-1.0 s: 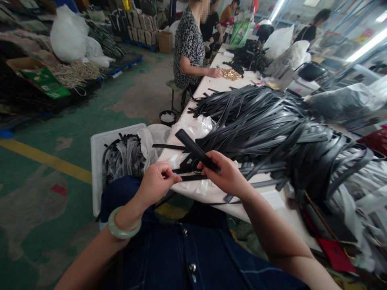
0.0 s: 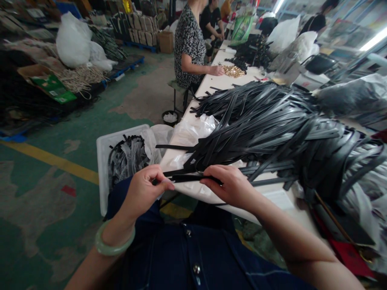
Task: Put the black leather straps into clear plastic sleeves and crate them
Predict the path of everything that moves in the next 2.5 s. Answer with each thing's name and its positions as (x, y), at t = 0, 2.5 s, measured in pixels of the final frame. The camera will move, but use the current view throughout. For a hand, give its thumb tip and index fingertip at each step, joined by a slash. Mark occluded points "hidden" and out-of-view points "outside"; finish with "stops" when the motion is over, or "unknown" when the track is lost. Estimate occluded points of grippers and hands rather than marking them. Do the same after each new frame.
black leather strap: (187, 176) (206, 191)
clear plastic sleeve: (162, 185) (184, 192)
left hand: (173, 182)/(166, 188) (199, 185)/(192, 195)
right hand: (202, 182)/(206, 183) (212, 199)/(215, 191)

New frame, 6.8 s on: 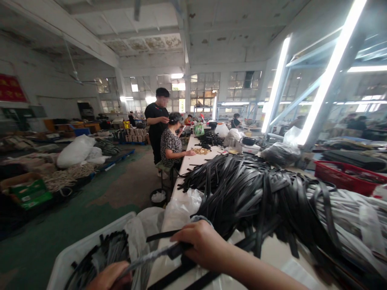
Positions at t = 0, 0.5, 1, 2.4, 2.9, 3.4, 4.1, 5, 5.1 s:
black leather strap: (166, 251) outside outside hidden hidden hidden hidden hidden hidden
clear plastic sleeve: (145, 260) outside outside hidden hidden hidden hidden hidden hidden
clear plastic sleeve: hidden hidden hidden (166, 253) hidden hidden (181, 271) stops
right hand: (182, 250)/(171, 245) (123, 237)/(125, 247) (141, 247)/(141, 239) (184, 245)/(178, 233) (185, 245)/(180, 229) (160, 266)/(157, 239) outside/(169, 285) (176, 285)/(183, 276) unknown

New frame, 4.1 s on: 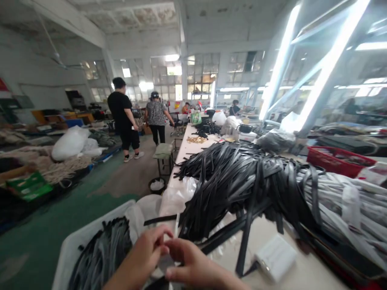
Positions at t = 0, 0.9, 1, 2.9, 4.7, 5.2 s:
clear plastic sleeve: (171, 251) (170, 251) (171, 250) hidden (168, 252) (177, 241)
black leather strap: hidden hidden hidden (180, 203) (180, 235) (195, 229)
left hand: (163, 247)/(172, 238) (172, 244)/(170, 231) (172, 246)/(171, 233) unknown
right hand: (165, 286)/(160, 264) (168, 262)/(176, 254) unknown

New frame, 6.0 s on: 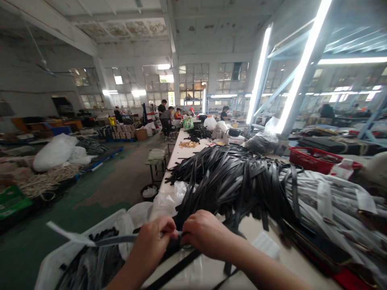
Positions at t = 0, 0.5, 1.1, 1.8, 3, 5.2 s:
clear plastic sleeve: (100, 242) (161, 241) (160, 235) (135, 244) (133, 266) hidden
black leather strap: (180, 236) (183, 231) (177, 226) (137, 244) (144, 252) hidden
left hand: (164, 235)/(168, 235) (164, 235)/(168, 234) (165, 225)/(164, 224) (127, 244)/(134, 245) (121, 262)/(133, 261) (166, 201)/(167, 202)
right hand: (189, 238)/(194, 236) (190, 235)/(194, 235) (172, 218)/(174, 216) (133, 268)/(133, 232) (141, 271)/(148, 271) (169, 214)/(167, 204)

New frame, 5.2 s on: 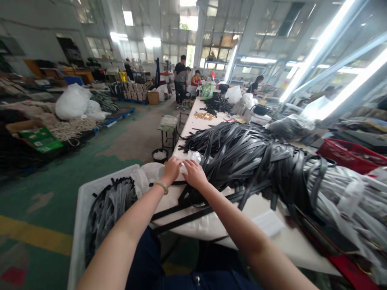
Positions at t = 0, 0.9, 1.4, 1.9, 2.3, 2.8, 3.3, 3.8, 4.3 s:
clear plastic sleeve: (183, 168) hidden hidden (153, 214) (184, 204) (180, 210) (182, 206) (191, 207) (201, 208)
black leather strap: hidden hidden hidden hidden hidden (204, 189) (221, 184) (233, 187) (246, 191)
right hand: (184, 177)/(183, 168) (184, 176)/(187, 174) (185, 175)/(186, 171) (155, 227)/(161, 227) (182, 211)/(181, 222) (199, 187)/(205, 194) (224, 198)/(219, 206) unknown

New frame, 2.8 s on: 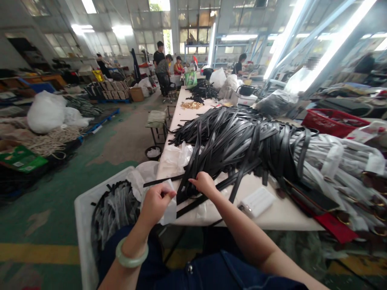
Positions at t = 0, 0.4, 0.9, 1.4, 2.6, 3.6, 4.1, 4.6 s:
clear plastic sleeve: (169, 205) (170, 202) (180, 201) (189, 200) (177, 201) (182, 191) (180, 198) (181, 199)
black leather strap: (195, 179) (207, 172) (217, 174) (230, 175) (212, 166) (217, 172) (215, 175) (216, 179)
right hand: (189, 179)/(196, 184) (210, 186)/(207, 194) unknown

